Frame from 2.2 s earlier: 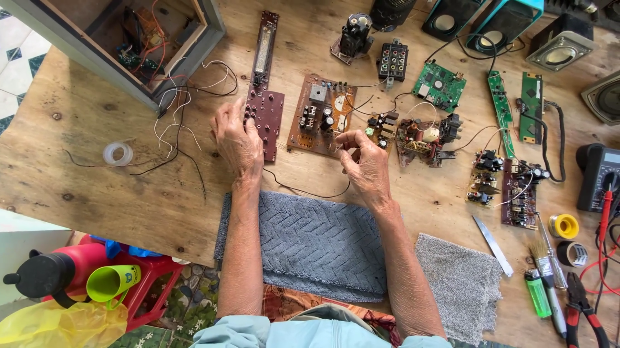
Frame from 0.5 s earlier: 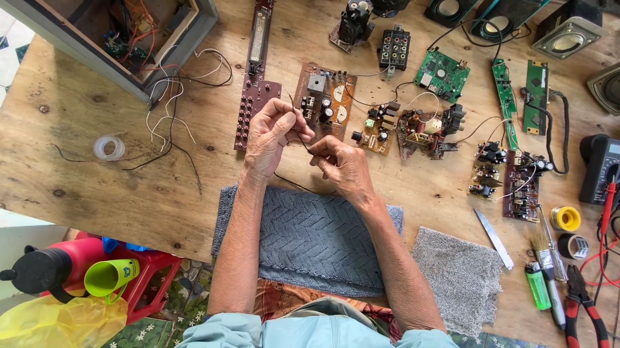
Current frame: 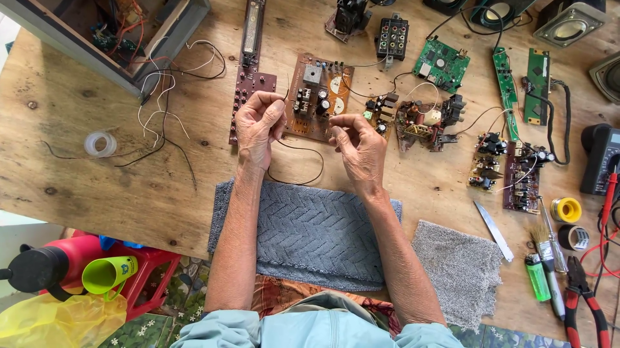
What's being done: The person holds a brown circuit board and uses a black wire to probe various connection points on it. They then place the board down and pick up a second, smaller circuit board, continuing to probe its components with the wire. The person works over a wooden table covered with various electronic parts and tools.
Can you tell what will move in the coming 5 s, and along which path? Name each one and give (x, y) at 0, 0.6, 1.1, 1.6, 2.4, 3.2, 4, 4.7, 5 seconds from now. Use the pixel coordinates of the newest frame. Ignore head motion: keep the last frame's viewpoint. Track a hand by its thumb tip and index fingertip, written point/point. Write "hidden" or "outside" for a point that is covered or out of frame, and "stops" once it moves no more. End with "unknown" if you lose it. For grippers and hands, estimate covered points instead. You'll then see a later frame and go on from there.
large brown circuit board: (319, 98) (319, 98) (319, 98) (319, 98) (319, 98) (319, 98) (314, 92) (306, 83) (305, 77)
left hand: (281, 101)/(282, 99) (282, 98)/(281, 96) (282, 100)/(283, 102) (313, 124)/(313, 122) (319, 125)/(319, 123) (281, 96)/(282, 96) (277, 95)/(277, 98) (290, 100)/(289, 99) (288, 98)/(285, 98)
right hand: (333, 127)/(331, 122) (368, 112)/(365, 109) (351, 118)/(349, 114) (331, 127)/(332, 118) (341, 123)/(342, 121) (320, 112)/(329, 99) (320, 105)/(329, 100) (315, 106)/(324, 99) (315, 105)/(325, 96)

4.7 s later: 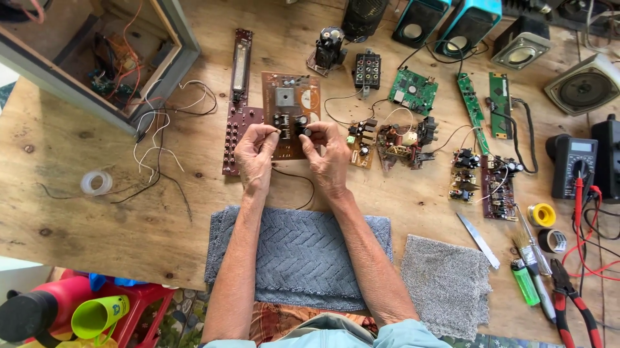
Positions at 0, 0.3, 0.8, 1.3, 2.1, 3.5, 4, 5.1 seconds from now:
large brown circuit board: (292, 115) (290, 111) (290, 107) (291, 110) (310, 101) (322, 99) (319, 101) (306, 111)
left hand: (278, 131)/(277, 130) (275, 130)/(274, 130) (264, 129)/(262, 128) (267, 129)/(265, 128) (273, 133)/(271, 127) (284, 136)/(284, 134) (284, 136)/(282, 134) (282, 139)/(273, 126)
right hand: (301, 135)/(309, 129) (301, 134)/(310, 126) (300, 138)/(305, 130) (301, 136)/(308, 128) (318, 128)/(330, 123) (327, 124)/(341, 119) (325, 125)/(338, 119) (315, 127)/(327, 121)

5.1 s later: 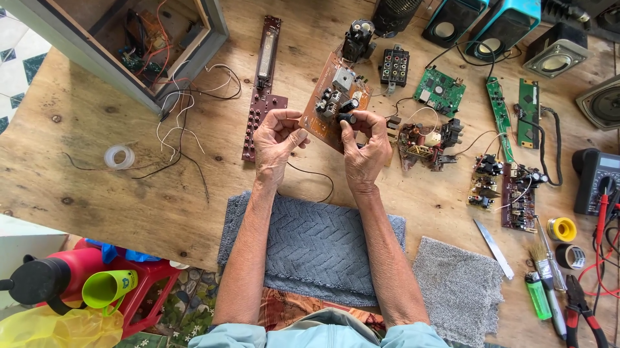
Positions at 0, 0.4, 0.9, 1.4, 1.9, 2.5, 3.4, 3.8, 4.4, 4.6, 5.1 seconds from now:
thin black probing wire: (329, 179) (329, 178) (328, 179) (329, 179) (326, 176) (327, 179) (310, 175) stops
left hand: (307, 128)/(299, 115) (306, 128)/(300, 112) (304, 126)/(300, 123) (299, 123)/(296, 124) (292, 119)/(288, 121) (293, 126)/(287, 115) (304, 133)/(293, 108) (305, 135)/(298, 109) (308, 136)/(309, 133) stops
right hand: (341, 119)/(355, 114) (338, 121)/(350, 114) (335, 123)/(345, 115) (332, 125)/(341, 118) (328, 126)/(336, 119) (333, 123)/(341, 115) (303, 131)/(308, 117) (308, 130)/(312, 132) stops

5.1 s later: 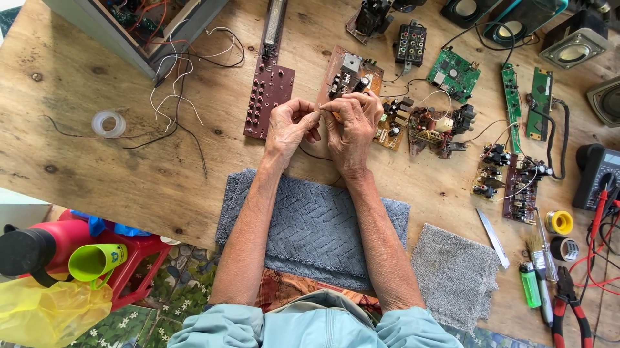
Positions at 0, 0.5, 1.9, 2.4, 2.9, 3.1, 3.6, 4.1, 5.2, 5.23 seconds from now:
large brown circuit board: (351, 85) (347, 83) (334, 85) (336, 81) stops
thin black probing wire: (322, 159) (319, 158) (334, 157) (335, 158) (335, 156) (334, 155) (333, 155) (334, 157) (324, 152) (324, 152)
left hand: (321, 113)/(320, 111) (310, 101)/(315, 108) (299, 95)/(297, 97) (310, 101)/(307, 102) (303, 97)/(304, 100) (303, 97)/(302, 101) (306, 102)/(304, 99) (304, 97)/(304, 97) (303, 102)/(303, 101) (304, 102)/(303, 101)
right hand: (321, 107)/(325, 109) (324, 113)/(315, 107) (356, 103)/(362, 80) (342, 98)/(353, 78) (341, 101)/(348, 91) (340, 101)/(346, 91) (342, 100)/(350, 90) stops

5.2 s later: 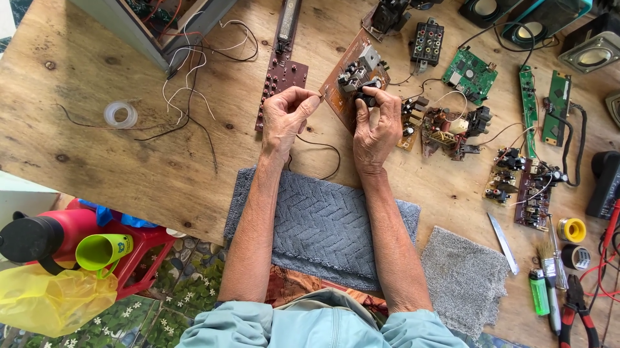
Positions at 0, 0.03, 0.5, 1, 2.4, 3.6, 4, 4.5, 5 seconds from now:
left hand: (317, 98)/(316, 98) (317, 99)/(316, 97) (317, 95)/(314, 99) (321, 99)/(317, 99) (306, 88)/(317, 98) (316, 98)/(319, 99) (313, 89)/(313, 87) (317, 98)/(317, 94) (316, 101)/(320, 95)

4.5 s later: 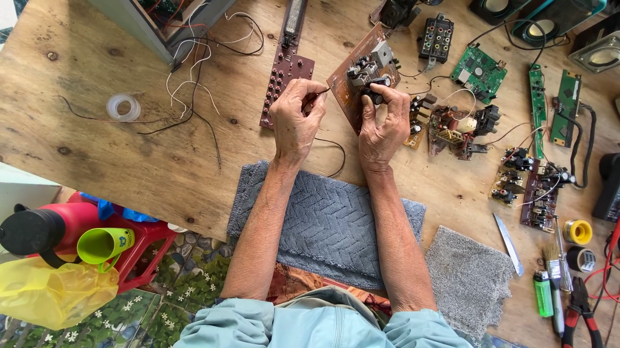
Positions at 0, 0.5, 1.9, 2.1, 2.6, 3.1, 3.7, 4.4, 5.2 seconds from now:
thin black probing wire: (341, 148) (341, 148) (343, 148) (345, 151) (351, 156) (348, 154) (349, 157) (352, 157) (354, 157)
left hand: (324, 92)/(324, 89) (323, 96)/(327, 90) (325, 92)/(324, 92) (324, 95)/(324, 94) (324, 98)/(323, 103) (323, 94)/(325, 100) (315, 97)/(315, 103) stops
right hand: (365, 93)/(372, 87) (366, 93)/(373, 86) (362, 94)/(369, 87) (363, 94)/(370, 87) (362, 94)/(370, 85) (363, 93)/(369, 85) (359, 93)/(370, 72) (341, 101)/(357, 69) (343, 103)/(354, 74)

